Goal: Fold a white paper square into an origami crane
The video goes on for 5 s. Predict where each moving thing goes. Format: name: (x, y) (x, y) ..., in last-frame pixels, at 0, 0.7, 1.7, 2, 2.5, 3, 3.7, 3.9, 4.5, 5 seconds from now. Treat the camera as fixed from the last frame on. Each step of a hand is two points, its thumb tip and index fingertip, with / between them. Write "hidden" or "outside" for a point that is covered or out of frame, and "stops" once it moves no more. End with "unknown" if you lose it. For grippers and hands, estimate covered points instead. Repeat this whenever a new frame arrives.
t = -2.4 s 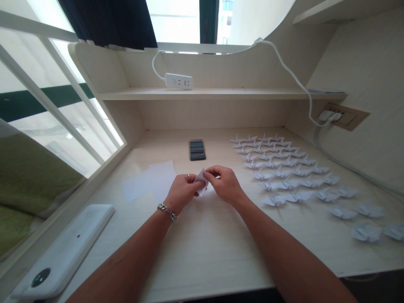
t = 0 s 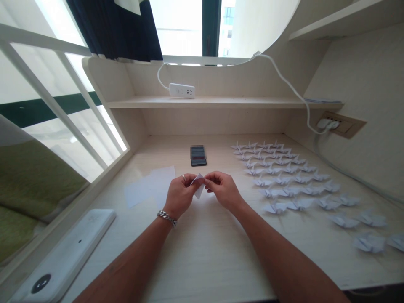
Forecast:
white partly folded origami paper: (199, 185) (199, 185) (204, 179) (206, 180) (204, 180) (204, 181) (203, 183) (207, 188) (207, 194) (207, 193)
left hand: (206, 179)/(204, 183) (206, 179)/(203, 182) (201, 177)/(203, 175) (204, 179)/(207, 177) (204, 180)/(203, 181) (205, 180)/(203, 181) (206, 182)/(203, 184) (209, 187)/(206, 190) (210, 190)/(206, 196) (209, 191)/(207, 195)
right hand: (202, 180)/(204, 181) (202, 182)/(203, 181) (205, 177)/(205, 177) (204, 178)/(205, 180) (205, 176)/(203, 180) (204, 176)/(202, 180) (205, 178)/(202, 181) (206, 180)/(205, 176) (205, 183)/(206, 177) (210, 173)/(208, 170)

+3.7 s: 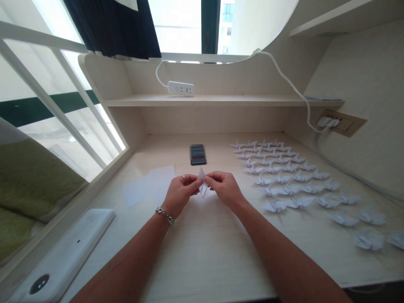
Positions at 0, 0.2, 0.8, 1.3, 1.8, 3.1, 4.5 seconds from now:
white partly folded origami paper: (203, 182) (206, 187) (207, 193) (207, 192) (205, 183) (206, 178) (214, 172)
left hand: (206, 181)/(203, 183) (209, 186)/(205, 189) (210, 189)/(206, 195) (209, 190)/(207, 194) (207, 181)/(205, 185) (210, 183)/(204, 176) (209, 184)/(208, 186)
right hand: (204, 177)/(202, 180) (206, 179)/(204, 175) (205, 182)/(205, 176) (210, 172)/(208, 169) (202, 179)/(203, 181) (205, 176)/(204, 177) (213, 167)/(214, 169)

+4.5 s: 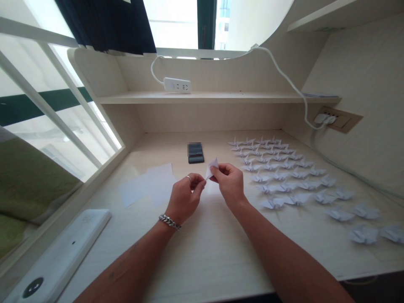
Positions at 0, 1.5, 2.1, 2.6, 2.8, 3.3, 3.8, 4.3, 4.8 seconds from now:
white partly folded origami paper: (211, 170) (212, 169) (206, 175) (202, 183) stops
left hand: (206, 182)/(205, 184) (205, 184)/(207, 186) (204, 178)/(201, 178) (201, 181)/(199, 178) (200, 180)/(199, 178) (201, 177)/(199, 178) (203, 178)/(199, 181) (200, 180)/(200, 184) (199, 178)/(197, 181)
right hand: (210, 166)/(212, 167) (210, 165)/(212, 167) (203, 172)/(205, 172) (199, 179)/(201, 178) (204, 177)/(201, 177) (200, 180)/(204, 175) (199, 179)/(201, 180) (202, 179)/(204, 181) (204, 177)/(204, 181)

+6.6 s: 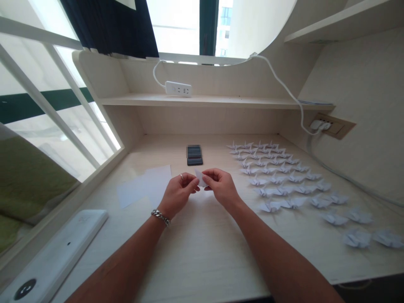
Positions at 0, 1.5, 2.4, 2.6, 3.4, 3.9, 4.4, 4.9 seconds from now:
white partly folded origami paper: (201, 178) (198, 180) (197, 179) (199, 180) (203, 187) stops

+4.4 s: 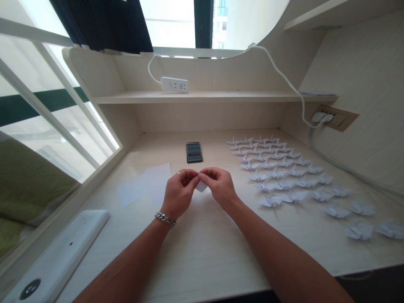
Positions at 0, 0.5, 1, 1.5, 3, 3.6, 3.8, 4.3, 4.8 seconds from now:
left hand: (201, 177)/(197, 176) (204, 178)/(200, 177) (203, 179)/(198, 175) (203, 180)/(197, 176) (200, 182)/(199, 186) (202, 183)/(201, 184) (204, 185)/(202, 185) (203, 188)/(201, 191) (203, 184)/(200, 189)

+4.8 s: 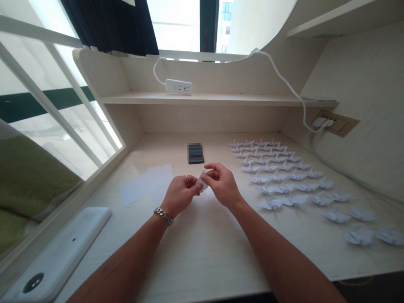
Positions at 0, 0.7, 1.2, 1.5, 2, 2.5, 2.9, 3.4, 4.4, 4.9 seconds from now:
white partly folded origami paper: (203, 181) (197, 186) (198, 181) (198, 180) (197, 182) (197, 183) (196, 185) (200, 181) (198, 175) (198, 174)
left hand: (204, 185)/(202, 189) (200, 176)/(195, 180) (201, 177)/(197, 178) (198, 174)/(193, 182) (199, 174)/(194, 183) (196, 171)/(194, 181) (196, 171)/(193, 181) (204, 182)/(198, 189) (203, 179)/(203, 178) (203, 181)/(204, 178)
right hand: (201, 177)/(204, 170) (197, 182)/(198, 187) (197, 182)/(198, 189) (195, 182)/(200, 190) (198, 176)/(200, 183) (198, 178)/(200, 185) (196, 180)/(200, 187) (199, 178)/(201, 182) (201, 177)/(202, 168) (203, 176)/(201, 171)

